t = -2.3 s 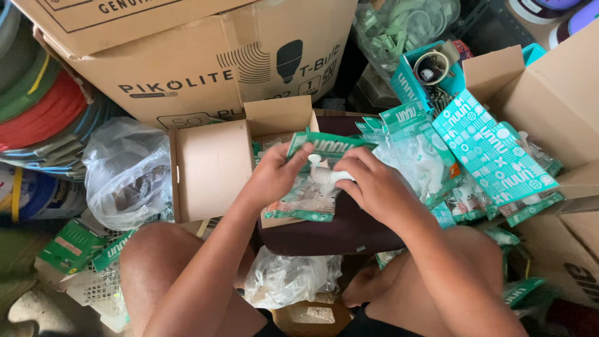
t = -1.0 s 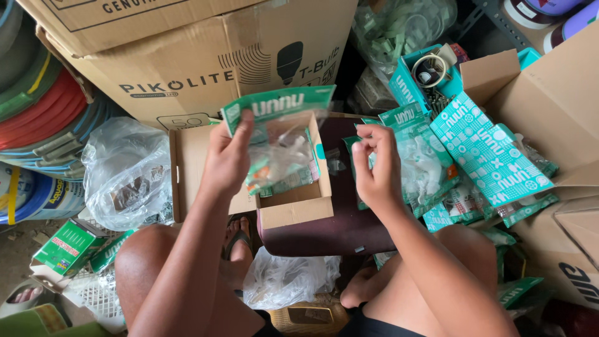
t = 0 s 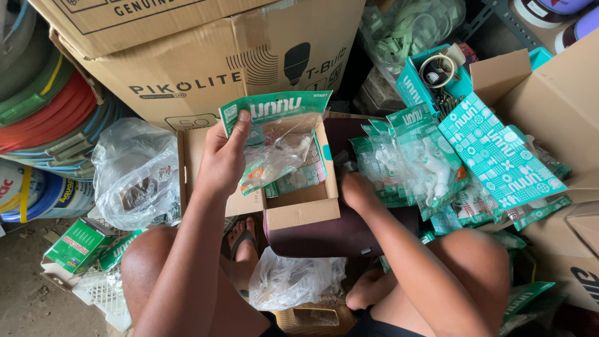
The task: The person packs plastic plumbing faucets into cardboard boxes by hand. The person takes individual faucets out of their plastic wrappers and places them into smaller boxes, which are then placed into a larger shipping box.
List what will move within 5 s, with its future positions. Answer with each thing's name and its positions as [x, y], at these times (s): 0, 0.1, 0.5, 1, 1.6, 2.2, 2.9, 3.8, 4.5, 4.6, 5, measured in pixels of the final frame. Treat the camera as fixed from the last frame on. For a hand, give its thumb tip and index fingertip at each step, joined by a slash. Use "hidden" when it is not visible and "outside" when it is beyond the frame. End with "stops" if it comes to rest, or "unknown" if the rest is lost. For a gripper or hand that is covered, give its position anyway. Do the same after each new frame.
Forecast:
green and clear UNNU pouch: [276, 139] [278, 140] [282, 146] [317, 167] [317, 160] [332, 159] [328, 155] [329, 120] [415, 154] [411, 151] [419, 152]
white plastic faucet: [281, 159] [282, 160] [284, 164] [311, 185] [316, 186] [329, 200] [323, 195] [342, 161] [417, 169] [412, 164] [417, 164]
small white nozzle in clear wrap: hidden [348, 166] [350, 163] [333, 169] [339, 166] [352, 171] [346, 166] [356, 127] hidden hidden hidden
left hand: [244, 107]/[263, 119] [248, 110]/[267, 124] [257, 116]/[276, 123] [312, 136]/[319, 155] [286, 122]/[308, 135] [297, 158]/[306, 150] [285, 148]/[300, 131] [292, 119]/[306, 113] [271, 114]/[283, 107] [266, 115]/[279, 108] [261, 116]/[272, 113]
right hand: [344, 185]/[343, 186] [345, 187]/[344, 175] [353, 166]/[347, 154] [340, 164]/[340, 162] [351, 158]/[341, 163] [372, 149]/[355, 142] [400, 129]/[350, 141] [370, 142]/[362, 136] [446, 156]/[434, 138] [410, 178]/[422, 150] [401, 168]/[428, 139]

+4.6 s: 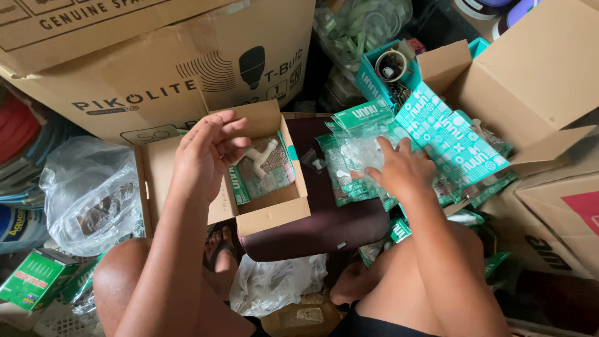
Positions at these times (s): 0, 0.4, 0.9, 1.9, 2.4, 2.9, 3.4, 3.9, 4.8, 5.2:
green and clear UNNU pouch: [370, 143] [382, 145] stops
white plastic faucet: [373, 155] [380, 156] [390, 156] stops
green and clear UNNU pouch: [263, 169] [263, 169] [263, 169] [256, 165] [280, 144] [225, 102] [264, 136] [288, 153] [333, 163] [336, 174]
white plastic faucet: [260, 157] [260, 157] [260, 157] [246, 161] [268, 144] [317, 163] [334, 210] [337, 218] stops
left hand: [219, 120]/[233, 112] [214, 122]/[226, 117] [205, 124]/[218, 119] [198, 121]/[210, 119] [217, 120]/[198, 118] [180, 111]/[182, 113] [231, 120]/[231, 132] [257, 134]/[265, 128] [315, 174]/[327, 153] [311, 180]/[326, 177]
right hand: [372, 169]/[381, 142] [361, 161]/[383, 130] [249, 197]/[249, 186] [258, 183]/[254, 168] [306, 145]/[300, 141] [333, 168]/[326, 166] [319, 206]/[323, 203] [332, 170]/[322, 171] [318, 176]/[314, 147] [319, 175]/[320, 159]

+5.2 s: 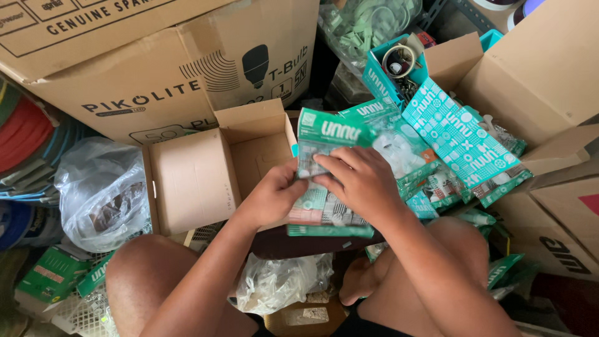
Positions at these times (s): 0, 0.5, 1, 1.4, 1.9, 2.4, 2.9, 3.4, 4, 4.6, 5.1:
green and clear UNNU pouch: [332, 173] [333, 180] [338, 190] [332, 191] [313, 182] [310, 174] [308, 178] [286, 187] [301, 195] [304, 198] [310, 198]
left hand: [310, 179]/[325, 176] [315, 179]/[321, 181] [320, 189]/[326, 181] [308, 194]/[317, 171] [302, 182]/[298, 167] [320, 173]/[278, 160] [322, 176]/[282, 165] [294, 186]/[275, 151] [305, 167]/[299, 162] [285, 157]/[278, 176] [302, 164]/[298, 172]
right hand: [317, 174]/[318, 158] [322, 175]/[320, 162] [325, 169]/[325, 166] [348, 150]/[347, 148] [338, 155]/[335, 156] [317, 183]/[335, 171] [321, 174]/[326, 169] [338, 169]/[341, 167] [337, 162]/[337, 164] [347, 151]/[352, 164] [339, 157]/[340, 157]

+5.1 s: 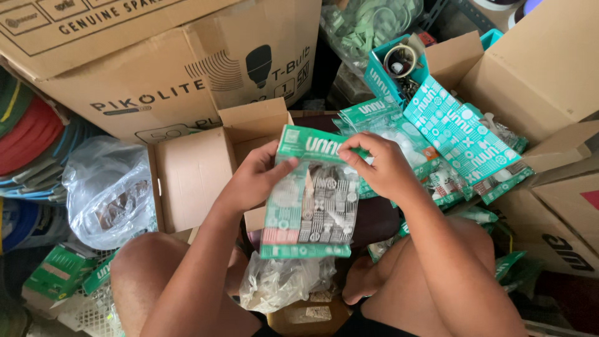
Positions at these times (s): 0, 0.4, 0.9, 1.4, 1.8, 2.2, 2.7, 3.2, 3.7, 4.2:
green and clear UNNU pouch: [313, 192] [299, 201] [296, 204] [292, 169] [304, 192] [309, 199] [305, 203] [303, 198] [306, 204] [288, 187]
left hand: [305, 159]/[301, 166] [294, 179]/[287, 151] [267, 171]/[261, 160] [249, 153]/[238, 154] [277, 167]/[273, 167] [280, 166]/[281, 174] [283, 172]/[281, 188] [278, 164]/[291, 164] [278, 181]/[285, 174] [279, 171]/[273, 154]
right hand: [341, 152]/[342, 152] [327, 166]/[332, 145] [329, 134]/[324, 124] [347, 140]/[327, 129] [294, 195]/[285, 172] [297, 193]/[290, 173] [295, 196]/[291, 180] [298, 195]/[293, 175] [302, 186]/[314, 186] [297, 197]/[306, 194]

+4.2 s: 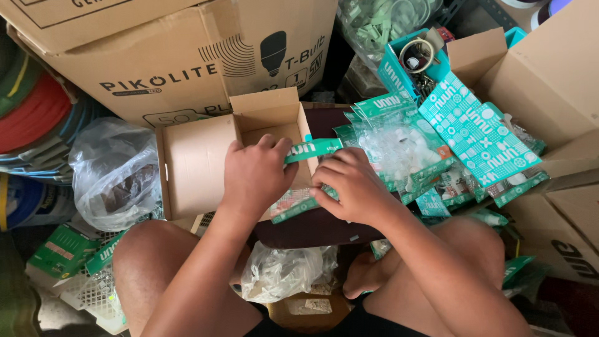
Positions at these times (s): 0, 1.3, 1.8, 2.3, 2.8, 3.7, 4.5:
green and clear UNNU pouch: [301, 180] [291, 153] [302, 163] [308, 164] [319, 169] [305, 166] [313, 150]
white plastic faucet: hidden [334, 190] [358, 193] [338, 177] [361, 212] [346, 214] [323, 164]
left hand: [292, 163]/[286, 145] [261, 139]/[256, 129] [281, 154]/[272, 136] [278, 157]/[277, 139] [285, 160]/[281, 152] [278, 159]/[276, 153] [287, 159]/[286, 146]
right hand: [310, 190]/[319, 188] [343, 199]/[345, 205] [390, 178]/[369, 167] [368, 170]/[351, 162] [364, 180]/[368, 187] [330, 185]/[318, 169] [345, 151]/[343, 157]

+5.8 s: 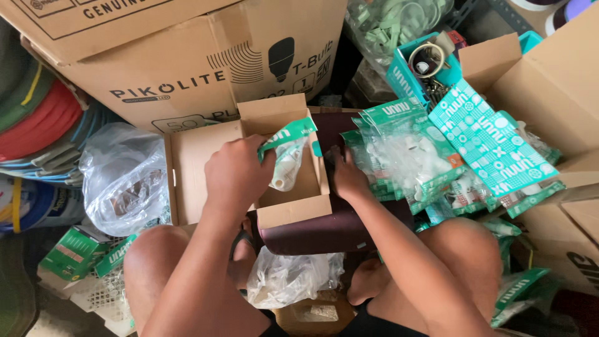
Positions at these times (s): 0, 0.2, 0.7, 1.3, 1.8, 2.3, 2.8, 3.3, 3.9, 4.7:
green and clear UNNU pouch: [288, 153] [290, 153] [278, 147] [296, 162] [299, 215] [326, 160] [323, 144] [326, 168] [328, 165] [310, 136]
white plastic faucet: [287, 168] [289, 170] [275, 165] [291, 178] [292, 227] [314, 193] [310, 178] [309, 192] [313, 196] [305, 158]
small white nozzle in clear wrap: hidden [338, 162] [331, 152] [325, 164] [324, 169] [322, 174] [316, 158] [321, 178] [325, 179] hidden
left hand: [271, 153]/[266, 150] [271, 157]/[267, 150] [258, 150]/[255, 143] [277, 162]/[271, 155] [280, 215]/[279, 174] [279, 164]/[301, 137] [288, 133]/[301, 138] [297, 149]/[310, 150] [302, 148]/[315, 156] [224, 110]/[222, 106]
right hand: [341, 173]/[336, 150] [338, 176]/[334, 163] [330, 158]/[327, 146] [322, 169]/[323, 157] [334, 194]/[320, 186] [354, 159]/[342, 159] [376, 138]/[355, 134] [357, 156]/[349, 149] [367, 140]/[361, 140] [331, 158]/[336, 148]

